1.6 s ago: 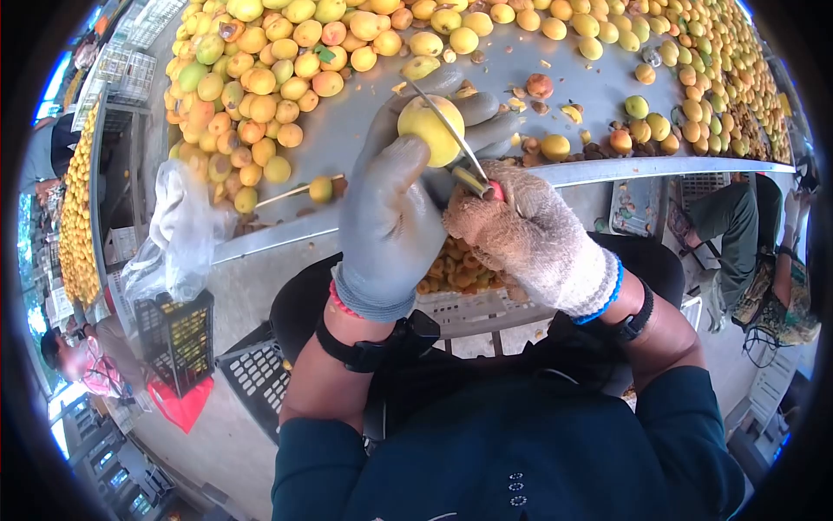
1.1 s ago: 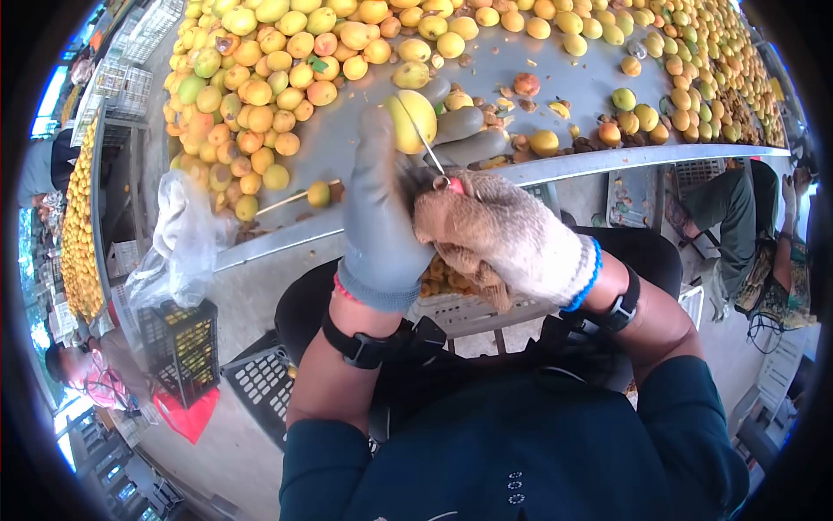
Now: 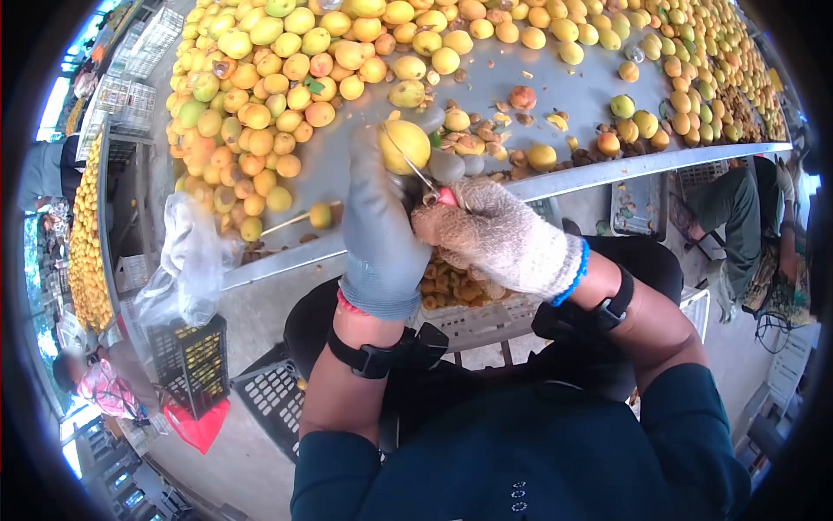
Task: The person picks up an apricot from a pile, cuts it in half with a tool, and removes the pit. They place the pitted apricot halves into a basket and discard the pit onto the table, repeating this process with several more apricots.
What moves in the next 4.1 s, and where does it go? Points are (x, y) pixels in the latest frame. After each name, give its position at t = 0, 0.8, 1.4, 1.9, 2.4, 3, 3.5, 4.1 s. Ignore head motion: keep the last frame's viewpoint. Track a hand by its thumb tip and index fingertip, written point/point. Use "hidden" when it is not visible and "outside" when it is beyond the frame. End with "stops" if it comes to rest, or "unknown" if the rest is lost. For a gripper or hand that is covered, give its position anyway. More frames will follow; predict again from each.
red-handled pitting knife: (431, 188) (424, 200) (437, 184) (431, 177) (423, 177) (443, 176) (570, 140) (492, 203)
yellow apricot: (402, 146) (396, 158) (401, 148) (404, 149) (408, 151) (406, 152) (431, 172) (468, 207)
left hand: (377, 128)/(435, 120) (328, 136)/(439, 115) (350, 123)/(423, 115) (382, 130)/(411, 124) (390, 133)/(435, 129) (339, 143)/(444, 121) (410, 144)/(459, 142) (475, 185)/(487, 167)
right hand: (421, 223)/(426, 250) (433, 234)/(434, 270) (431, 218)/(438, 251) (438, 206)/(439, 243) (426, 211)/(417, 226) (456, 215)/(444, 257) (579, 100)/(543, 107) (549, 93)/(478, 90)

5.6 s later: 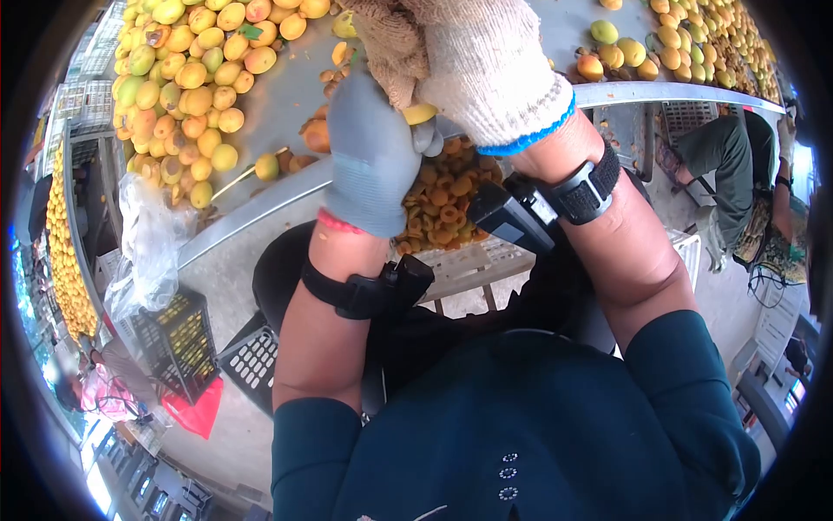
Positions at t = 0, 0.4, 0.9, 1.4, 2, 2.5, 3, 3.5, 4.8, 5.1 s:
red-handled pitting knife: hidden hidden hidden (410, 73) (449, 29) (447, 32) (445, 36) hidden (527, 2) (443, 16)
yellow apricot: (418, 112) (420, 98) (418, 117) (413, 100) (414, 72) (431, 89) (410, 73) hidden (464, 199) hidden
left hand: (423, 86)/(413, 62) (430, 99)/(404, 50) (430, 66)/(457, 74) (426, 69)/(444, 63) (410, 81)/(404, 38) (412, 68)/(398, 18) (411, 48)/(394, 24) (420, 53)/(388, 18) (490, 149)/(507, 183) (497, 202)/(491, 200)
right hand: outside outside (368, 17)/outside outside outside outside outside outside (502, 19)/(505, 5) (460, 36)/(467, 19)

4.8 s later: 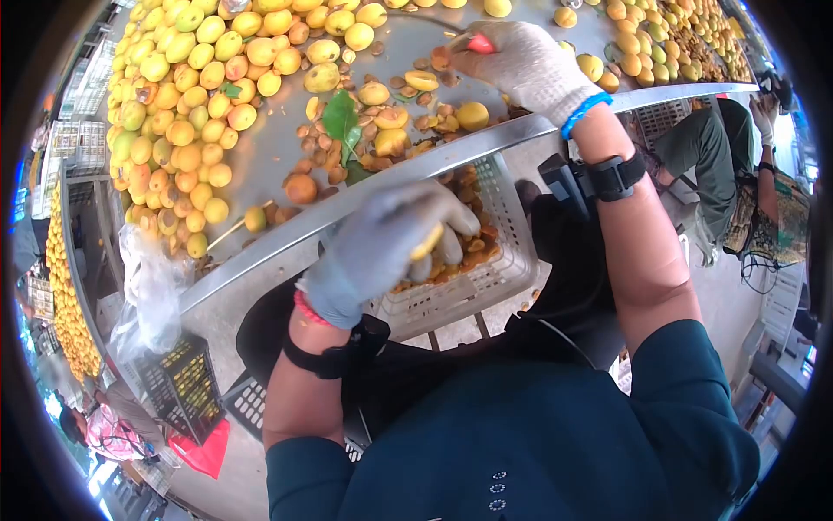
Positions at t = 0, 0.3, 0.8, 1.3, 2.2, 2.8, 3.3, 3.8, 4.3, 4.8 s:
red-handled pitting knife: (474, 42) (402, 64) (447, 70) (297, 81) (367, 325) (421, 488) (460, 505) (466, 478) (515, 313) (400, 19)
blemished yellow apricot: (321, 78) (321, 78) (321, 78) (303, 123) (269, 249) (311, 381) (347, 400) (293, 349) hidden hidden
left hand: (444, 195)/(465, 222) (465, 238)/(462, 236) (243, 161)/(294, 154) (216, 158)/(255, 137) (240, 376)/(156, 305) outside/(275, 488) outside (304, 492)/(287, 444) (248, 451)/(233, 433) (191, 179)/(236, 148)
right hand: (451, 63)/(455, 47) (419, 82)/(425, 63) (417, 119)/(415, 108) (316, 93)/(305, 73) (351, 371)/(353, 327) (408, 510)/(423, 473) outside/(463, 491) (447, 507)/(455, 457) (485, 358)/(490, 336) (396, 44)/(418, 48)

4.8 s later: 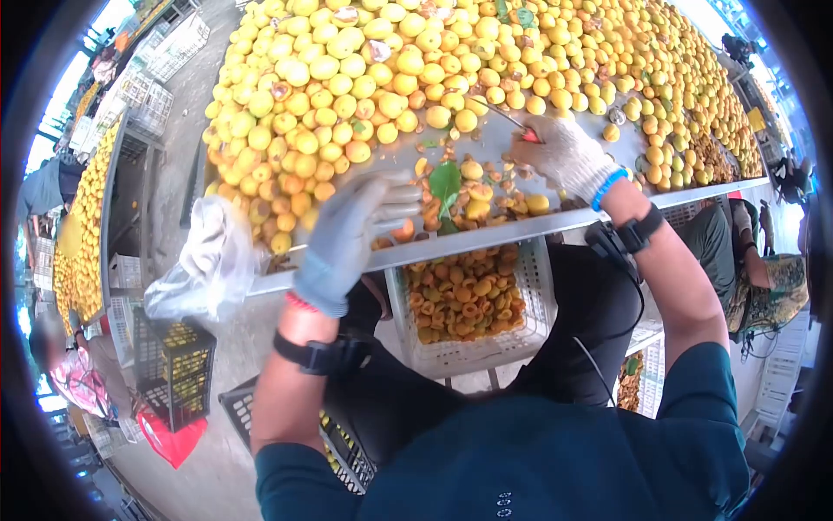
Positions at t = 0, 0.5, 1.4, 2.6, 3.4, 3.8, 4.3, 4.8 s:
red-handled pitting knife: (521, 129) (381, 86) (465, 189) (453, 197) (451, 184) (446, 186) (435, 190) (434, 188)
left hand: (371, 183)/(401, 177) (345, 151)/(369, 144) (412, 180)/(397, 125) (409, 159)/(418, 135) (397, 144)/(417, 138) (398, 149)/(421, 148) (387, 149)/(436, 149) (400, 159)/(427, 155)
right hand: (516, 146)/(525, 151) (384, 112)/(391, 92) (447, 216)/(459, 207) (441, 226)/(438, 221) (445, 208)/(435, 218) (436, 211)/(433, 226) (425, 209)/(426, 225) (428, 205)/(427, 226)

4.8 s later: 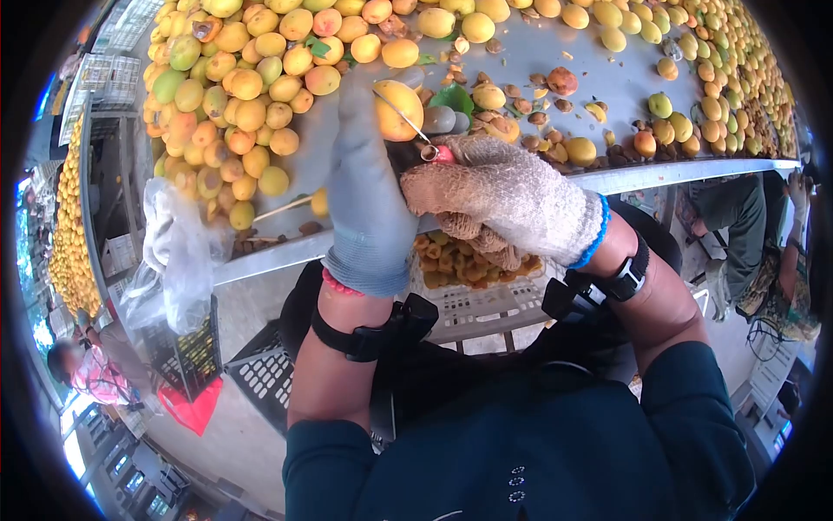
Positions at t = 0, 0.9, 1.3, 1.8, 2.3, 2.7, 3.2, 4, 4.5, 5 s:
red-handled pitting knife: (429, 145) (427, 153) (442, 146) (443, 143) (455, 131) (489, 72) (575, 80) (659, 50) (591, 19) (541, 7)
orange apricot with red blush: (396, 111) (397, 109) (414, 107) (420, 109) (411, 90) (443, 118) (408, 135) (455, 146) (451, 143) (429, 141)
left hand: (367, 96)/(417, 83) (328, 103)/(418, 75) (377, 83)/(431, 72) (397, 87)/(435, 79) (384, 94)/(428, 70) (441, 119)/(452, 90) (406, 120)/(437, 100) (446, 143)/(461, 124) (431, 121)/(435, 114) (390, 100)/(434, 127)
right hand: (417, 182)/(420, 208) (416, 189)/(409, 215) (423, 178)/(426, 216) (433, 176)/(431, 209) (479, 165)/(467, 212) (463, 111)/(474, 126) (549, 116)/(529, 132) (606, 10)/(572, 62) (566, 34)/(521, 55) (491, 33)/(453, 46)

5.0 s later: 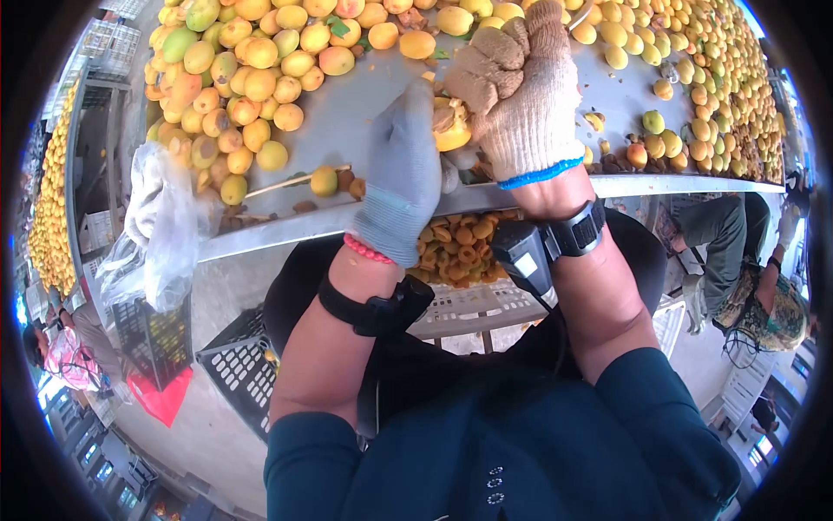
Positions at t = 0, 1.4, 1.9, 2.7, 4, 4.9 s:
red-handled pitting knife: (577, 18) (466, 82) (443, 89) (395, 31) (467, 139) (488, 134)
golden apricot: (416, 46) (416, 46) (416, 46) (409, 43) (410, 98) (448, 85)
left hand: (418, 80)/(453, 114) (434, 101)/(454, 115) (421, 99)/(443, 132) (387, 118)/(415, 127) (393, 132)/(418, 92) (449, 76)/(468, 50)
right hand: (529, 32)/(491, 38) outside/(513, 2) (444, 137)/(461, 115) (421, 49)/(422, 26) (454, 201)/(429, 188) (478, 171)/(471, 211)

